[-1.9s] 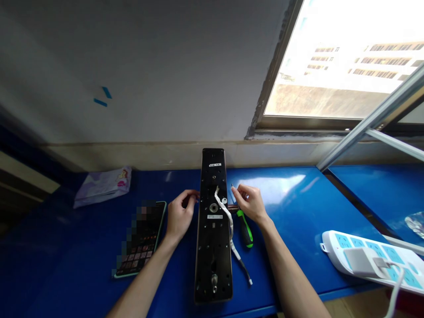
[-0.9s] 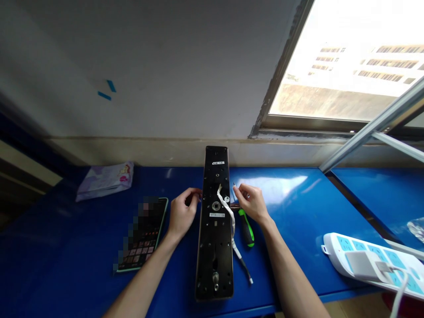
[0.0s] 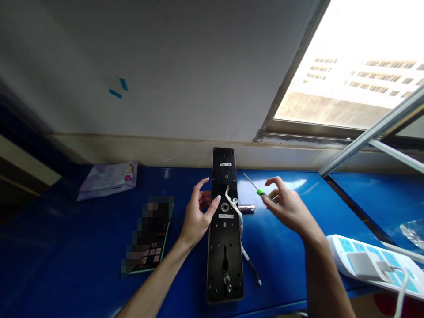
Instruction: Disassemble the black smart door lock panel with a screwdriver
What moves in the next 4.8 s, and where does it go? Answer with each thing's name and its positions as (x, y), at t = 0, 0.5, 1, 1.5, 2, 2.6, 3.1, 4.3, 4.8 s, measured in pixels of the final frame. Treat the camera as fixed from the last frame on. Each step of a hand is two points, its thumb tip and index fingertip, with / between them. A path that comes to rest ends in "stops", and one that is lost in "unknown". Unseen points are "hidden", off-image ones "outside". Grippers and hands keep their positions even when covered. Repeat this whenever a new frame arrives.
green and black screwdriver: (266, 198) (277, 142) (272, 145) (238, 156) (246, 167) (256, 171) (255, 172) (258, 176) (259, 176)
left hand: (220, 198)/(209, 180) (220, 202)/(206, 177) (227, 213)/(219, 186) (230, 219)/(222, 191) (230, 218)/(219, 187) (230, 218)/(219, 187) (230, 217)/(219, 187) (225, 203)/(222, 186) (225, 202)/(222, 186)
right hand: (262, 195)/(264, 189) (263, 141)/(286, 123) (250, 148)/(275, 125) (220, 162)/(231, 142) (220, 155)/(242, 166) (243, 165)/(232, 149) (246, 173)/(233, 148) (240, 171)/(237, 156) (239, 171)/(238, 161)

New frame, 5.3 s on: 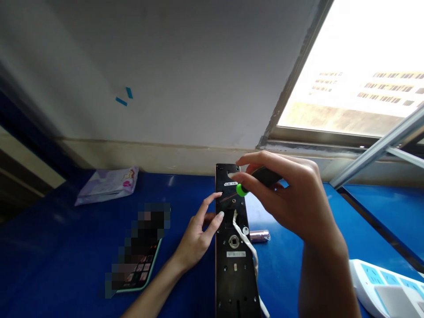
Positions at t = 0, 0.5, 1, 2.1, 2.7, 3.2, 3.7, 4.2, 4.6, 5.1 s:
green and black screwdriver: (255, 181) (257, 178) (256, 179) (249, 182) (220, 202) (256, 175) (249, 179) (248, 179) (252, 183) (257, 180)
left hand: (223, 212)/(221, 195) (222, 213)/(217, 193) (222, 213)/(218, 193) (221, 210)/(213, 191) (218, 211)/(225, 217) (222, 211)/(222, 198) (222, 212)/(224, 199) (222, 212)/(223, 199) stops
right hand: (235, 176)/(235, 169) (237, 173)/(234, 160) (244, 178)/(232, 154) (240, 181)/(227, 159) (204, 222)/(201, 180) (245, 171)/(242, 164) (238, 174)/(234, 169) (232, 174)/(241, 182) (234, 178)/(240, 182) (247, 182)/(235, 160)

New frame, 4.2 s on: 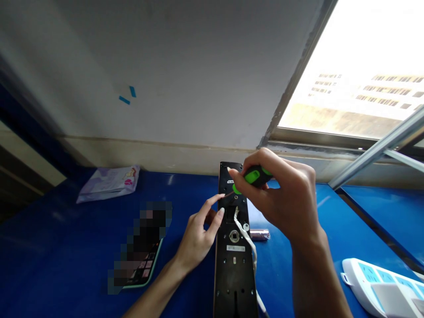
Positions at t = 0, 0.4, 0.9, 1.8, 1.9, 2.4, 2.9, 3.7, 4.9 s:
green and black screwdriver: (250, 178) (254, 183) (259, 180) (301, 172) (324, 170) (360, 207) (375, 202) (280, 169) (279, 176)
small black screw: hidden hidden hidden (231, 199) (236, 199) (260, 220) (279, 237) stops
left hand: (223, 211)/(224, 198) (223, 211)/(222, 196) (224, 211)/(223, 196) (231, 204)/(235, 200) (237, 204)/(240, 203) (280, 228)/(281, 241) (279, 227)/(287, 230) (229, 205)/(228, 186) (231, 211)/(227, 189)
right hand: (236, 174)/(244, 182) (238, 178)/(243, 182) (250, 182)/(239, 160) (291, 176)/(287, 150) (314, 174)/(311, 148) (347, 204)/(333, 185) (357, 201)/(346, 182) (269, 171)/(270, 156) (268, 167)/(256, 151)

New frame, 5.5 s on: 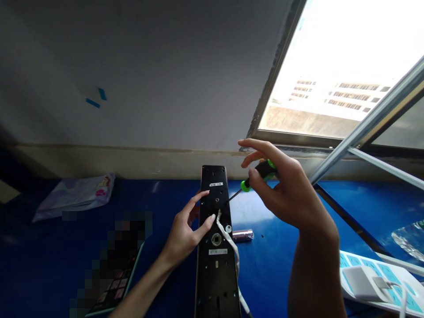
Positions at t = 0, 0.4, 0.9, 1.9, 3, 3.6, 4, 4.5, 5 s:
green and black screwdriver: (257, 174) (258, 173) (258, 173) (258, 175) (260, 172) (265, 169) (260, 171) (260, 167) (262, 173)
right hand: (250, 170)/(237, 145) (242, 163)/(236, 154) (244, 164)/(239, 156) (247, 166)/(238, 156) (248, 172)/(242, 149) (260, 170)/(249, 147) (254, 169)/(245, 153) (247, 164)/(251, 154) (252, 167)/(250, 159)

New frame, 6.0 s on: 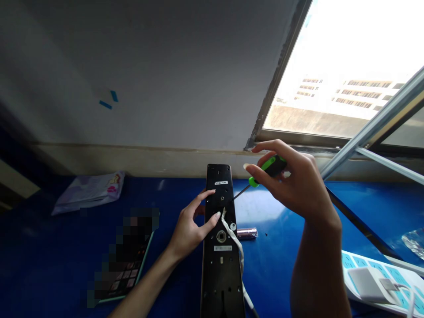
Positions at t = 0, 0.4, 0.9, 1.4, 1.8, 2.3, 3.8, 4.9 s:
green and black screwdriver: (265, 170) (266, 170) (265, 172) (264, 169) (262, 170) (265, 171) (338, 191) (323, 177)
left hand: (218, 213)/(216, 193) (218, 212)/(216, 192) (219, 213)/(215, 193) (219, 212)/(215, 193) (218, 212)/(215, 193) (219, 212)/(216, 192) (262, 219)/(266, 228) (202, 182)/(203, 172)
right hand: (252, 170)/(250, 156) (249, 168)/(251, 158) (254, 172)/(249, 151) (254, 173)/(249, 148) (252, 173)/(247, 151) (258, 178)/(249, 157) (329, 190)/(318, 170) (307, 179)/(308, 152)

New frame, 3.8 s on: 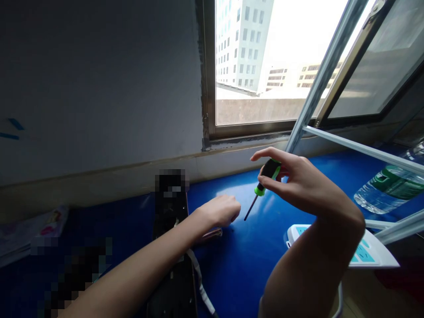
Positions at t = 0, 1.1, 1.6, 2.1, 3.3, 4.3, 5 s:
green and black screwdriver: (266, 178) (220, 172) (167, 199) (173, 199) (171, 190) (167, 201) (170, 198)
left hand: (225, 219)/(230, 227) (136, 201)/(144, 189) (171, 259)/(166, 212) (174, 259)/(169, 214) (168, 240)/(170, 217) (168, 241)/(172, 223) (168, 241)/(172, 223)
right hand: (257, 178)/(248, 161) (207, 179)/(207, 150) (155, 210)/(157, 196) (155, 203)/(167, 195) (159, 187)/(167, 188) (155, 204)/(150, 195) (148, 197)/(149, 190)

